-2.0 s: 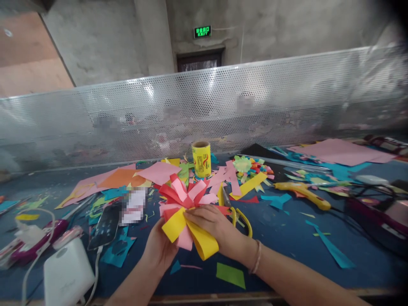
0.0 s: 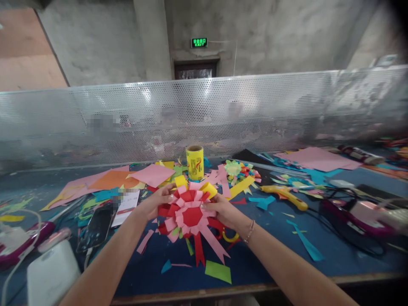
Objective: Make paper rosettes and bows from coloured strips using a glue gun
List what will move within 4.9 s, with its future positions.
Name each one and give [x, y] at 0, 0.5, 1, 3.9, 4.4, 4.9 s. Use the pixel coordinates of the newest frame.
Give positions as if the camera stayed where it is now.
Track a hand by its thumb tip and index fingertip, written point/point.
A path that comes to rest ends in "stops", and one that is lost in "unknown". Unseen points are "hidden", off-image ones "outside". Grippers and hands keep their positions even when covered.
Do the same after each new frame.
pink and red paper rosette: [191, 216] [165, 216] [176, 218] [178, 222] stops
yellow paper strip: [242, 186] [242, 186] [233, 191] [161, 187] [169, 190] [170, 191]
yellow glue gun: [284, 194] [284, 194] [284, 194] hidden [229, 181] [225, 182]
left hand: [176, 197]/[181, 186] [161, 200]/[163, 184] [170, 207]/[166, 191] [189, 179]/[184, 174] [190, 186]/[189, 189] [192, 187]/[190, 188]
right hand: [201, 207]/[200, 195] [237, 178]/[240, 175] [239, 189]/[235, 182] unknown

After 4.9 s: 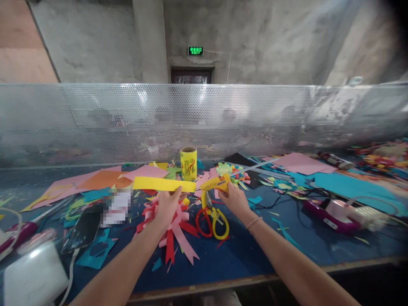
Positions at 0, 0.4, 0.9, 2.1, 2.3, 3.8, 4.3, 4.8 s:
yellow paper strip: [164, 184] [166, 185] [168, 184] [193, 205] [193, 204] [188, 188] stops
yellow glue gun: [217, 183] [219, 180] [219, 178] [233, 191] stops
left hand: [186, 186]/[183, 187] [186, 187]/[184, 187] [185, 187]/[182, 187] [195, 195]/[191, 197] [195, 196]/[192, 195] [190, 190]/[187, 182] [191, 189]/[187, 181] [194, 192]/[189, 186]
right hand: [219, 190]/[223, 190] [220, 188]/[224, 188] [219, 187]/[224, 185] [200, 191]/[190, 190] [198, 199]/[187, 198] [191, 202]/[193, 193] [194, 201]/[195, 197] [197, 198]/[198, 195]

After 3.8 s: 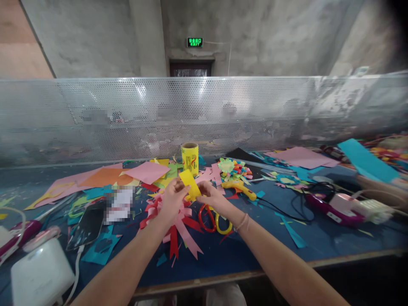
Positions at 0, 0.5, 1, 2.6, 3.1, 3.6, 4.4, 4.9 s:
yellow paper strip: [190, 184] [190, 184] [190, 182] [183, 180] [189, 182] [183, 178] [188, 180] [190, 180]
yellow glue gun: [239, 187] [239, 187] [239, 187] [239, 187] [235, 184] [232, 165] [230, 183] [232, 183]
right hand: [194, 199]/[195, 189] [197, 197]/[197, 194] [200, 194]/[201, 191] [233, 182]/[238, 179] [238, 187]/[234, 186] [227, 175]/[228, 170] [219, 184]/[221, 181] [219, 183]/[218, 179]

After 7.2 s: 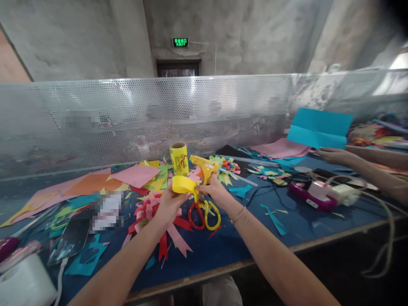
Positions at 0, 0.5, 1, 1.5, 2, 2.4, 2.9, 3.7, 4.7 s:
yellow paper strip: [184, 184] [185, 187] [179, 186] [165, 182] [162, 181] [162, 181] [163, 181] [164, 180] [159, 178]
yellow glue gun: [205, 167] [203, 169] [201, 171] [200, 172] [198, 172] [198, 172] [196, 174] [195, 175] [241, 173]
left hand: [192, 192]/[186, 182] [194, 195]/[189, 180] [190, 190]/[186, 182] [174, 183]/[167, 179] [171, 181]/[164, 179] [171, 181]/[164, 180] [168, 181]/[161, 182] [169, 182]/[163, 183] [166, 180]/[161, 181]

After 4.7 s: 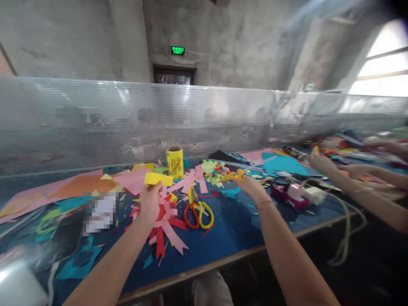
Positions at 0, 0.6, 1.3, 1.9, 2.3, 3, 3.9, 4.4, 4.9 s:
pink and red paper rosette: [157, 215] [157, 215] [158, 214] [160, 192] [160, 198] [162, 193] [168, 191] [168, 190] [170, 198]
yellow paper strip: [158, 179] [167, 178] [185, 176] [204, 163] [198, 167] [181, 186] [187, 175] [223, 153] [192, 190]
yellow glue gun: [233, 177] [250, 186] stops
left hand: [165, 182]/[160, 183] [170, 182]/[165, 179] [148, 209]/[145, 197] [151, 195]/[152, 177] [155, 199]/[153, 181] [158, 189]/[157, 174] [162, 188]/[156, 187] [154, 197]/[162, 191] [162, 204]/[173, 207]
right hand: [234, 180]/[239, 183] [204, 180]/[202, 175] [185, 178]/[187, 173] [202, 167]/[207, 164] [198, 169]/[202, 168] [180, 188]/[181, 185] [187, 176]/[189, 177] [220, 158]/[223, 154] [191, 191]/[185, 186]

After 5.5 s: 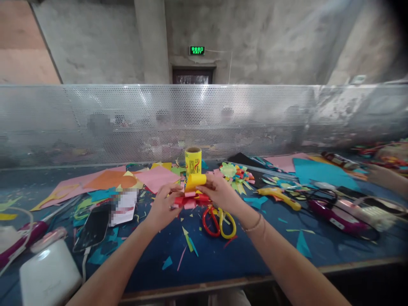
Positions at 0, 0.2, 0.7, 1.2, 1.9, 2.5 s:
pink and red paper rosette: [190, 198] [189, 192] [186, 189] [184, 190] [185, 190] [182, 188]
yellow paper strip: [196, 180] [191, 172] [184, 156] [175, 163] [170, 165] [166, 164]
left hand: [180, 200]/[186, 195] [179, 196]/[183, 191] [178, 192]/[175, 185] [176, 190]/[172, 182] [177, 191]/[175, 187] [175, 187]/[170, 177]
right hand: [195, 189]/[192, 186] [190, 180]/[186, 178] [188, 161]/[184, 160] [183, 172]/[181, 172] [180, 173]/[175, 173] [176, 173]/[171, 174]

